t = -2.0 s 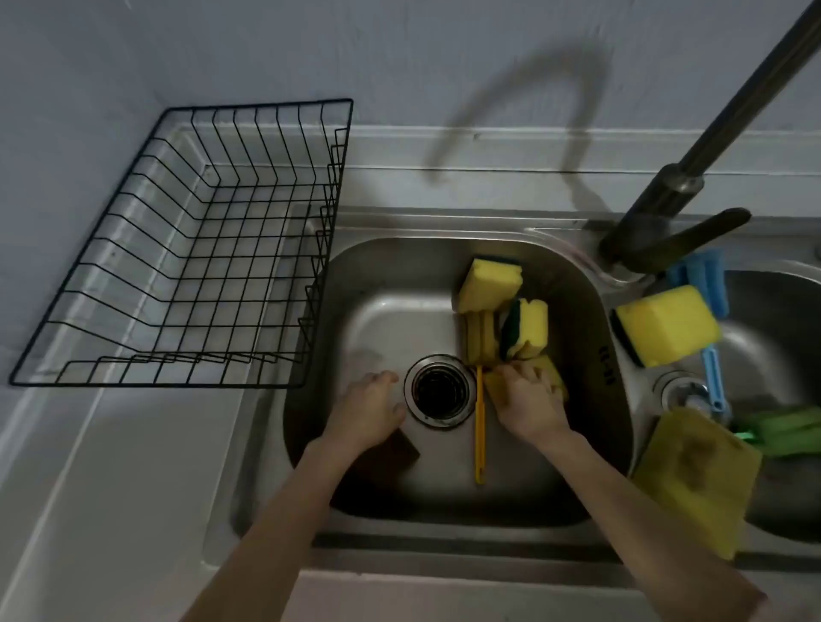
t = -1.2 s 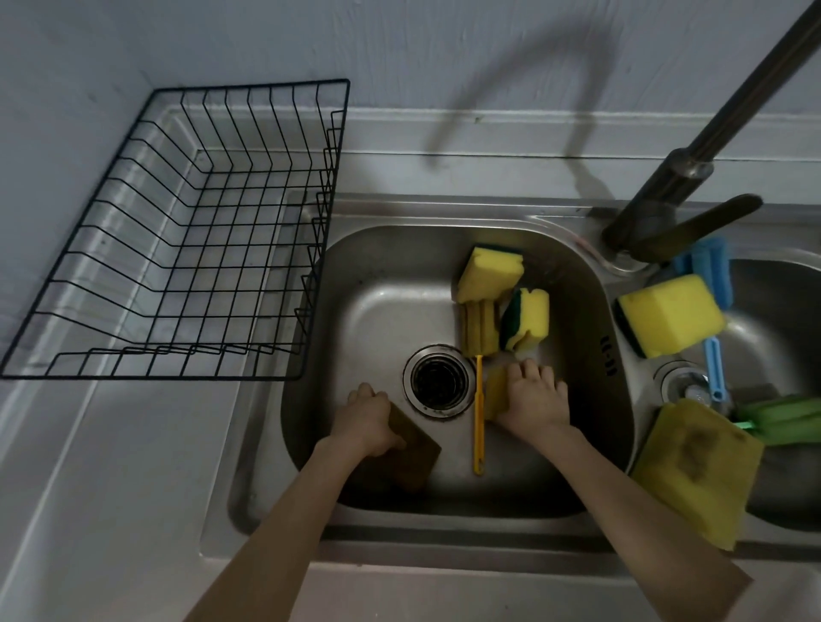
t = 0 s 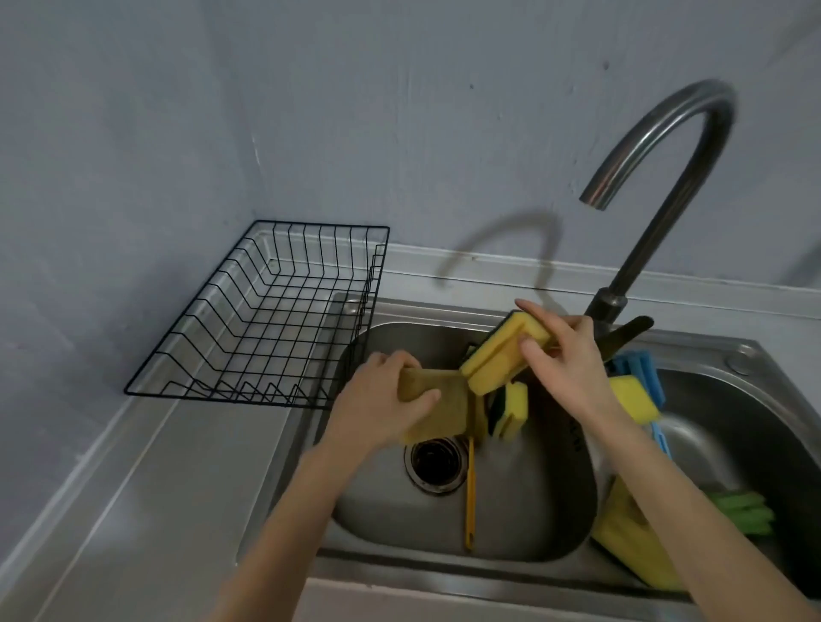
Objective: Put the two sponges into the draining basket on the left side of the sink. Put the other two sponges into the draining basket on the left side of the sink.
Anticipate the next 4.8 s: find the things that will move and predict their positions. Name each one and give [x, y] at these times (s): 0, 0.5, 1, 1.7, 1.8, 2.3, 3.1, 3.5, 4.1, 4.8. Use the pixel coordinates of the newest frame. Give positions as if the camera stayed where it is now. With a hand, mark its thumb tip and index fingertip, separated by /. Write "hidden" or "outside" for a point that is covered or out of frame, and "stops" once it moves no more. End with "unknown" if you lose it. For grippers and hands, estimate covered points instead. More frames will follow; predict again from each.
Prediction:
yellow and green sponge: [505, 351] [407, 272] [306, 258] [293, 271] stops
dull yellow and green sponge: [432, 404] [311, 310] [249, 308] [256, 304] [259, 303] [275, 285] [278, 301] stops
left hand: [437, 385]/[420, 359] [303, 308]/[284, 278] [235, 321]/[228, 296] [246, 317]/[242, 295] [248, 316]/[244, 295] [252, 295]/[258, 270] [278, 329]/[273, 316] [281, 311]/[282, 291] [378, 299]/[380, 262] [479, 375]/[470, 339]
right hand: [516, 333]/[516, 292] [430, 271]/[435, 249] [320, 265]/[329, 243] [307, 279]/[312, 262] [303, 281]/[308, 263] [295, 261]/[293, 274] [300, 304]/[298, 286] [306, 284]/[307, 258] [427, 298]/[426, 259] [520, 381]/[513, 343]

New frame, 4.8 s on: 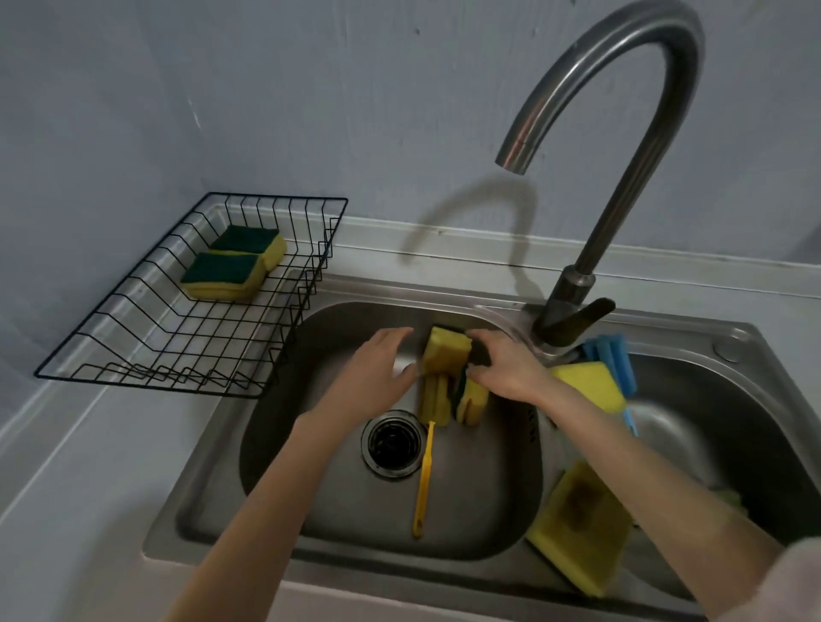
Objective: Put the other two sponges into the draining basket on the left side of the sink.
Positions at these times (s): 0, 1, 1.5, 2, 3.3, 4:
yellow and dark green sponge: [446, 351] [452, 353] [449, 345] [419, 313] [149, 268] [74, 333]
yellow and green sponge: [471, 398] [466, 383] [470, 372] [464, 338] [288, 257] [204, 304]
left hand: [413, 361]/[410, 321] [444, 374]/[437, 333] [440, 356]/[434, 342] [437, 321]/[408, 316] [161, 289]/[138, 252] [89, 353]/[94, 322]
right hand: [465, 368]/[465, 325] [454, 401]/[468, 371] [461, 378]/[470, 350] [456, 360]/[446, 317] [301, 259]/[319, 226] [206, 294]/[237, 293]

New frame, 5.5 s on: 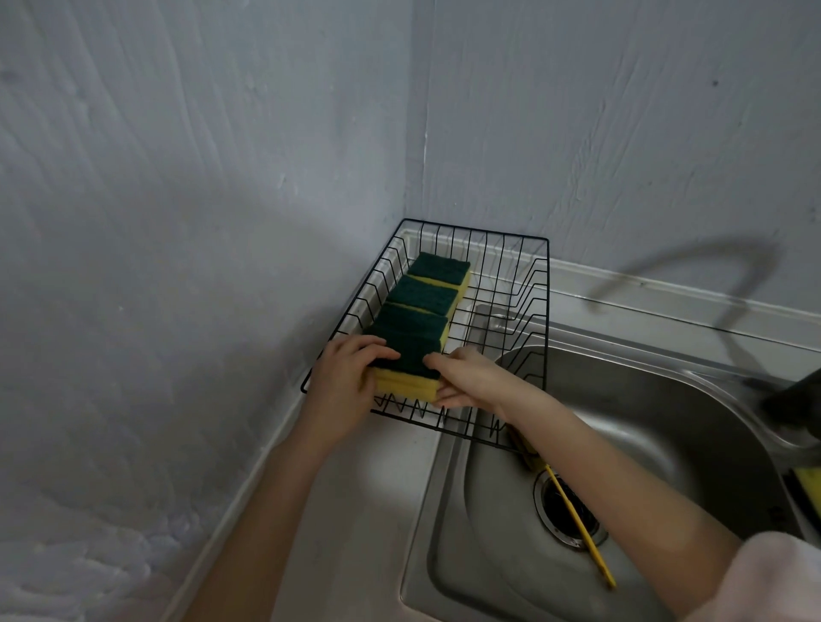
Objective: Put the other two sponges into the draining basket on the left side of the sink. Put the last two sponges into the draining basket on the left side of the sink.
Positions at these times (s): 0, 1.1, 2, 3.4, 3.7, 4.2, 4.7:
bright yellow and green sponge: [808, 491] [808, 491] [808, 491] [802, 482] [807, 479] [743, 474] [654, 394]
stained yellow and green sponge: outside outside outside outside outside [724, 609] [607, 473]
left hand: [367, 366]/[393, 347] [413, 361]/[414, 353] [673, 449]/[661, 395] outside outside [779, 615]/[703, 558] [646, 486]/[585, 430]
right hand: [419, 358]/[422, 369] [436, 360]/[441, 346] [700, 453]/[696, 388] outside/[820, 449] outside [777, 522]/[770, 416] [685, 435]/[696, 373]

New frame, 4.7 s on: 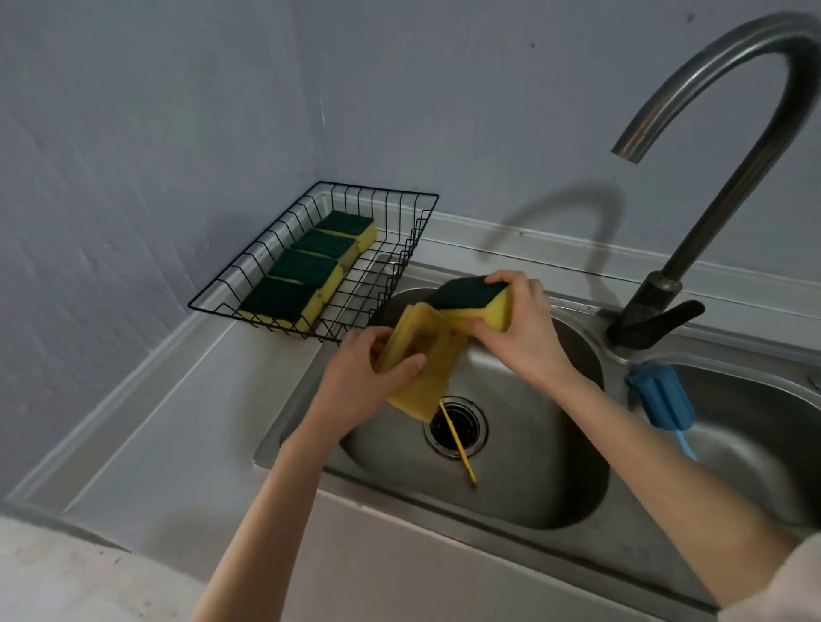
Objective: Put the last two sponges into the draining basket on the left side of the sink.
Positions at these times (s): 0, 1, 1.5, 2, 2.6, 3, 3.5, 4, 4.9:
bright yellow and green sponge: [471, 303] [379, 220] [352, 209] [344, 213] stops
stained yellow and green sponge: [421, 360] [271, 249] [276, 232] [288, 233] [311, 222] [319, 220] [318, 227] stops
left hand: [422, 353]/[395, 321] [265, 233]/[256, 228] [278, 240]/[264, 214] [287, 252]/[282, 224] [301, 242]/[302, 213] [315, 237]/[319, 215] [308, 240]/[318, 227] [308, 241]/[317, 222] [445, 293]/[457, 267]
right hand: [467, 321]/[483, 275] [373, 234]/[402, 211] [347, 215]/[368, 194] [346, 221]/[363, 200] [333, 203]/[337, 224] [334, 222]/[346, 220] [332, 227]/[347, 227] [334, 225]/[354, 229] [471, 290]/[484, 255]

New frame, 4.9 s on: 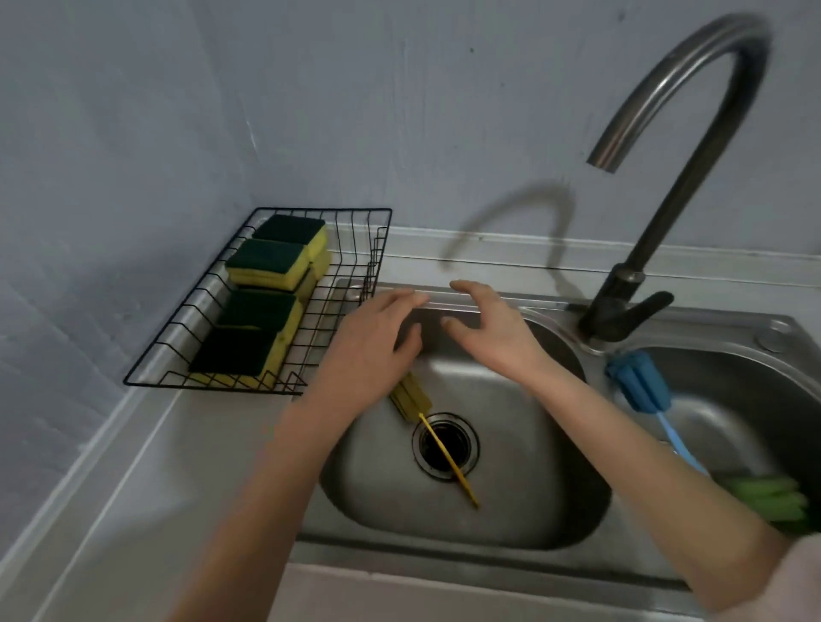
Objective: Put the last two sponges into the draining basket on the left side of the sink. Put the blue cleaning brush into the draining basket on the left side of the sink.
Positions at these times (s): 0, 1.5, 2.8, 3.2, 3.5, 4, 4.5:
blue cleaning brush: [652, 401] [654, 403] [472, 376] [336, 328] [336, 275] [373, 217] [379, 223]
left hand: [425, 326]/[432, 294] [656, 403]/[628, 354] [418, 379]/[402, 321] [286, 349]/[266, 297] [294, 305]/[284, 257] [338, 250]/[335, 213] [357, 256]/[350, 221]
right hand: [449, 314]/[454, 274] [655, 415]/[636, 413] [475, 387]/[448, 385] [411, 330]/[394, 330] [410, 245]/[397, 248] [428, 179]/[415, 186] [432, 198]/[420, 202]

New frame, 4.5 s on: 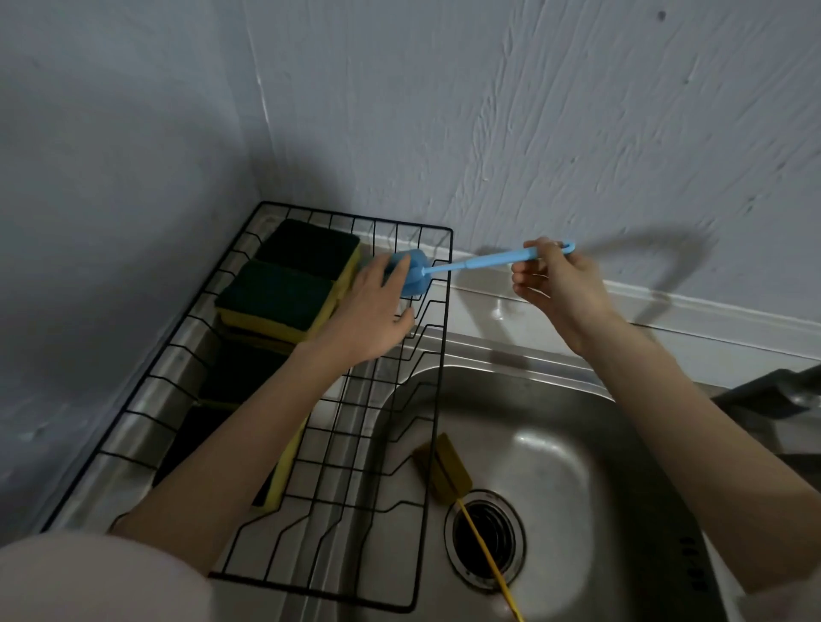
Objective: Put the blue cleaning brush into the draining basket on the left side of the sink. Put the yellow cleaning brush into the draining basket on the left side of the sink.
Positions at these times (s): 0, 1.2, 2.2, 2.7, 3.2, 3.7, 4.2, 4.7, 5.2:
yellow cleaning brush: [468, 519] [468, 519] [468, 513] [508, 518] [630, 481] [509, 315] [453, 307] [457, 311] [448, 325]
left hand: [412, 305]/[404, 249] [563, 523]/[558, 459] [467, 527]/[464, 469] [498, 532]/[503, 472] [573, 480]/[576, 428] [439, 343]/[427, 297] [405, 328]/[401, 296] [413, 342]/[410, 298] [609, 471]/[611, 415]
right hand: [537, 240]/[519, 246] [544, 488]/[525, 469] [489, 552]/[484, 545] [563, 541]/[547, 544] [714, 524]/[709, 529] [643, 293]/[623, 282] [542, 284]/[516, 279] [536, 361]/[524, 335] [705, 516]/[669, 468]

